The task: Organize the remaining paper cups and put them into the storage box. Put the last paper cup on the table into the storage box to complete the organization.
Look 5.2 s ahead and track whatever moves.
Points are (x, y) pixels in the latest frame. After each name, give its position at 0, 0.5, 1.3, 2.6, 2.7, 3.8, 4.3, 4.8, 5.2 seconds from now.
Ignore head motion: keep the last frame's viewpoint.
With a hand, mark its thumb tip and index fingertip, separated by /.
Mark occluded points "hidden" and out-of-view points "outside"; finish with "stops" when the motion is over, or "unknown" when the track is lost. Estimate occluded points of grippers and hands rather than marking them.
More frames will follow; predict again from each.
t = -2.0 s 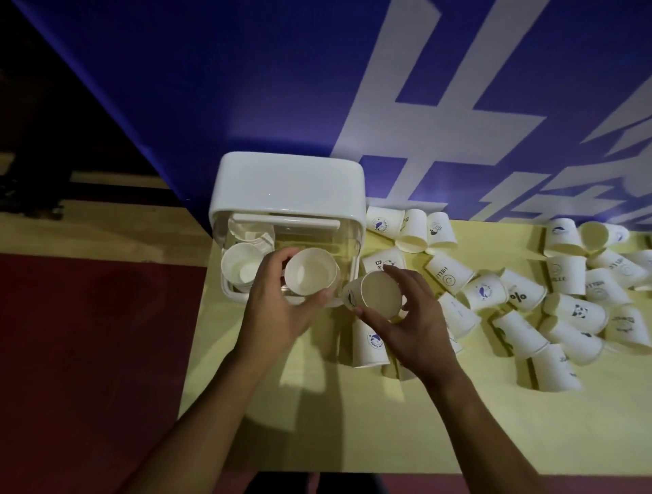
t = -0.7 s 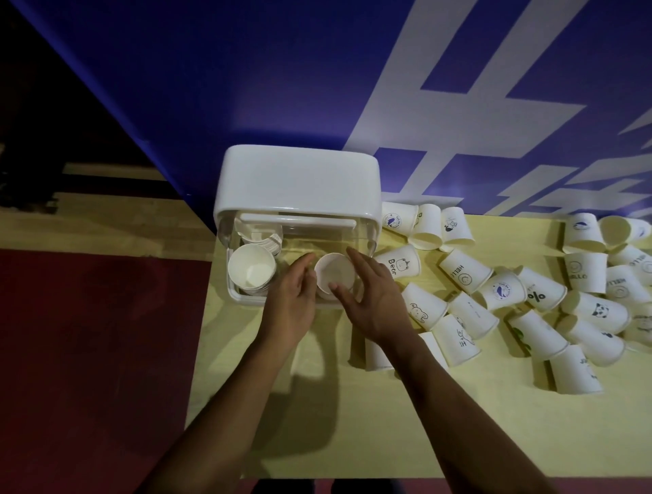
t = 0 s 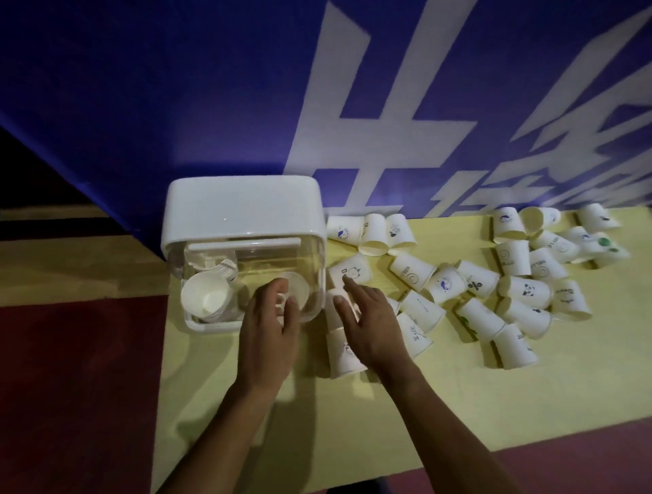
paper cup with blue whale: (508, 224) (508, 224) (513, 219) (385, 274) (344, 292) (280, 295) hidden hidden hidden
paper cup with HELLO smiley: (555, 247) (555, 247) (555, 247) (443, 261) (402, 272) (310, 279) (290, 285) stops
left hand: (291, 298)/(290, 284) (500, 264)/(494, 243) (491, 234)/(524, 234) (400, 284)/(370, 249) (360, 306)/(332, 266) (299, 305)/(282, 280) (266, 302)/(270, 273) (269, 294)/(275, 270) (363, 298)/(365, 276)
right hand: (337, 296)/(345, 276) (532, 288)/(524, 282) (575, 258)/(586, 235) (443, 280)/(464, 237) (398, 294)/(421, 248) (308, 300)/(322, 253) (279, 306)/(290, 264) (283, 308)/(293, 267) (405, 294)/(402, 278)

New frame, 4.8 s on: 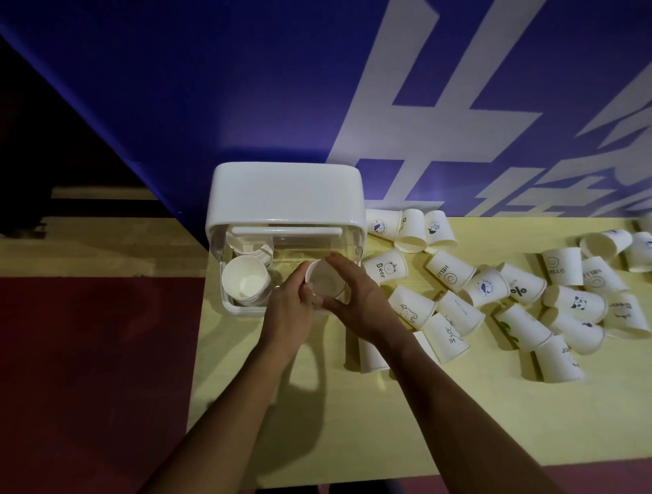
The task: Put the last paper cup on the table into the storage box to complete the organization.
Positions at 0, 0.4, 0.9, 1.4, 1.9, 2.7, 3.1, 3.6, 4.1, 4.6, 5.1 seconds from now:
paper cup with panda print: (438, 228) (438, 228) (438, 228) (479, 224) (533, 228) (402, 298) (305, 313) (281, 304) (319, 273) (326, 276) (325, 278)
paper cup with HELLO smiley: (562, 266) (562, 266) (562, 266) (563, 262) (570, 239) (453, 271) (370, 278) (328, 279) hidden hidden hidden
left hand: (304, 284)/(311, 260) (404, 293)/(406, 271) (479, 242)/(449, 223) (497, 242)/(481, 214) (554, 239)/(539, 204) (434, 319)/(408, 270) (332, 336)/(300, 291) (306, 322)/(269, 282) (341, 291)/(310, 253) (344, 294)/(321, 256) (344, 292)/(303, 262)
right hand: (318, 298)/(329, 258) (446, 293)/(443, 277) (609, 291)/(600, 285) (579, 259)/(587, 245) (580, 238)/(593, 217) (464, 289)/(480, 248) (361, 301)/(387, 259) (316, 302)/(335, 257) (366, 304)/(379, 275) (387, 314)/(394, 291) (358, 299)/(365, 275)

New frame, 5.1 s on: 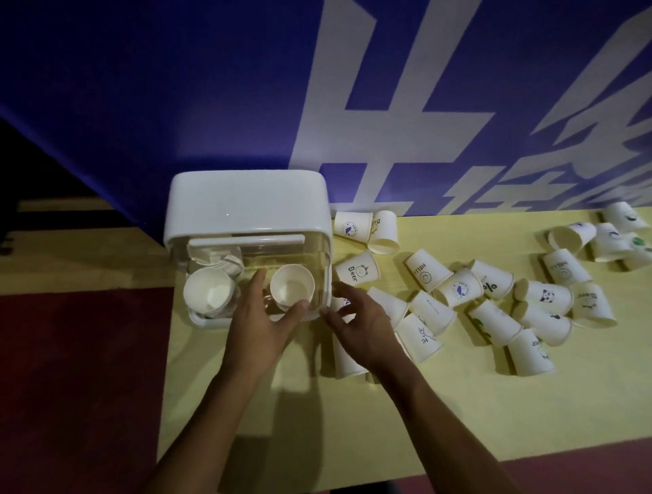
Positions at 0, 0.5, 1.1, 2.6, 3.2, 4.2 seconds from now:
paper cup with panda print: (292, 286) (288, 268) hidden hidden hidden (287, 253)
paper cup with blue whale: (572, 236) (572, 236) (572, 236) (574, 235) (578, 223) (318, 299)
paper cup with green print: (638, 252) (638, 252) (638, 252) (638, 252) (638, 249) (413, 283)
left hand: (308, 300)/(269, 271) (283, 279)/(284, 272) (282, 248)/(283, 257) (605, 251)/(569, 216) (618, 223)/(587, 194) (348, 313)/(312, 271)
right hand: (324, 306)/(333, 281) (298, 275)/(290, 274) (295, 242)/(285, 244) outside (631, 266)/(650, 256) (412, 305)/(432, 259)

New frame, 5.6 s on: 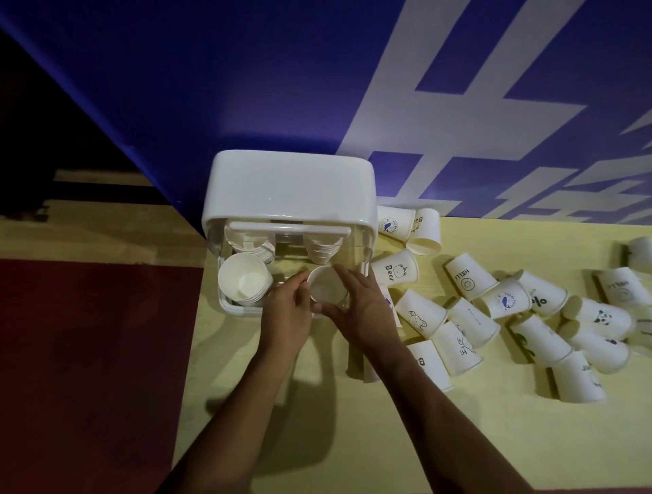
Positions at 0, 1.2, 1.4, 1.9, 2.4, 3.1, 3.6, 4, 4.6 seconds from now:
paper cup with green print: (327, 285) hidden hidden (344, 280) (344, 280) hidden hidden hidden hidden
paper cup with blue whale: (394, 222) (388, 213) (384, 217) (428, 220) (425, 245) (323, 293) (325, 287) hidden hidden
paper cup with black lettering: (424, 231) (424, 231) (424, 231) (443, 233) (455, 227) (388, 293) (396, 296) (341, 282) (324, 286)
left hand: (304, 281)/(312, 271) (413, 235)/(416, 208) (403, 234)/(412, 208) (461, 232)/(429, 195) (465, 260)/(429, 225) (348, 315)/(318, 271) (341, 308)/(316, 268) (313, 307)/(300, 267) (304, 290)/(309, 266)
right hand: (312, 305)/(335, 264) (489, 275)/(496, 255) (485, 262)/(489, 241) (452, 237)/(423, 225) (463, 245)/(461, 204) (382, 317)/(408, 269) (383, 320)/(416, 272) (325, 309)/(354, 256) (317, 302)/(337, 260)

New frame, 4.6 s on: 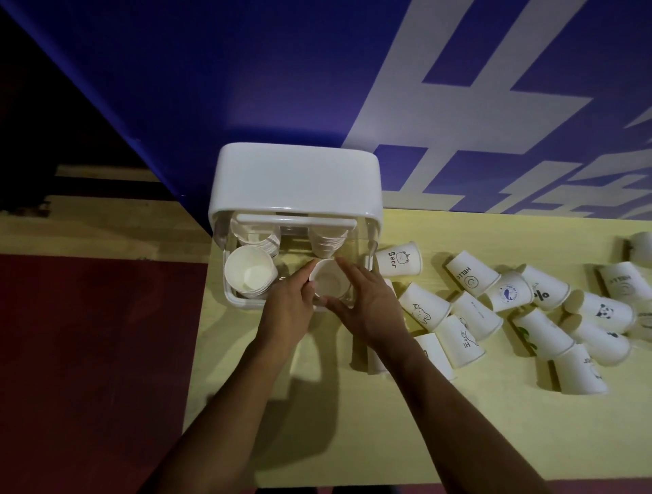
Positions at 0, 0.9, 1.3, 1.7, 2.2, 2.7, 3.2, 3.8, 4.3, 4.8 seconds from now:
paper cup with Beer cartoon: (398, 260) (406, 263) (432, 238) (441, 254) (371, 275) (295, 309) (290, 309) (336, 272) (335, 277) (332, 279)
paper cup with HELLO smiley: (472, 273) (472, 273) (472, 273) (473, 262) (447, 261) (360, 274) (331, 278) hidden hidden hidden
left hand: (309, 283)/(314, 259) (423, 275)/(418, 237) (458, 253)/(434, 217) (475, 269)/(446, 230) (411, 300)/(371, 250) (325, 337)/(283, 285) (314, 331)/(278, 285) (353, 291)/(328, 248) (350, 294)/(326, 252) (436, 319)/(442, 281)
right hand: (322, 294)/(341, 254) (506, 305)/(515, 290) (493, 289)/(511, 262) (479, 283)/(495, 265) (444, 282)/(473, 233) (340, 300)/(366, 248) (321, 302)/(338, 258) (359, 274)/(355, 250) (353, 284)/(350, 259) (490, 314)/(489, 296)

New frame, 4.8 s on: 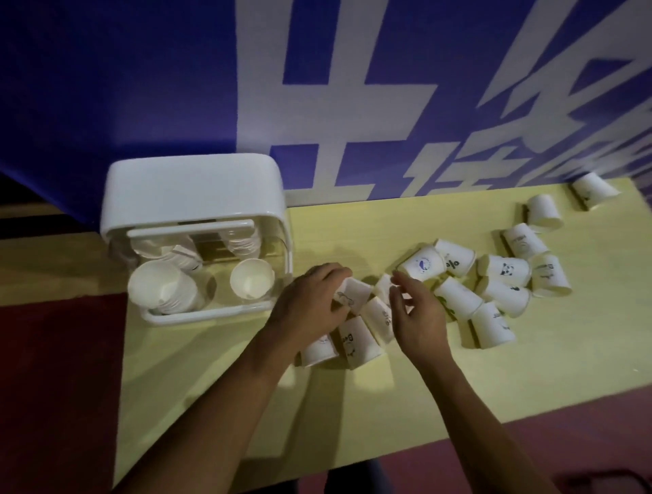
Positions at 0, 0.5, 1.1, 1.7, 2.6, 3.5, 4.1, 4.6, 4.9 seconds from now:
paper cup with animal outline: (352, 294) (355, 293) (437, 234) (323, 261) (256, 280) hidden hidden hidden hidden
paper cup with percent sign: (455, 258) (455, 258) (455, 254) (391, 240) (296, 262) (253, 278) (245, 278) stops
left hand: (348, 301)/(350, 265) (360, 308)/(370, 277) (456, 237)/(428, 221) (349, 284)/(314, 241) (268, 295)/(241, 257) (227, 280)/(236, 256) (227, 281)/(224, 258) (308, 298)/(337, 300) (316, 306)/(339, 295)
right hand: (395, 288)/(395, 271) (464, 285)/(470, 271) (456, 269)/(472, 243) (382, 261)/(404, 213) (285, 282)/(310, 235) (249, 293)/(267, 254) (268, 284)/(287, 249) (433, 297)/(436, 286) (456, 299)/(460, 288)

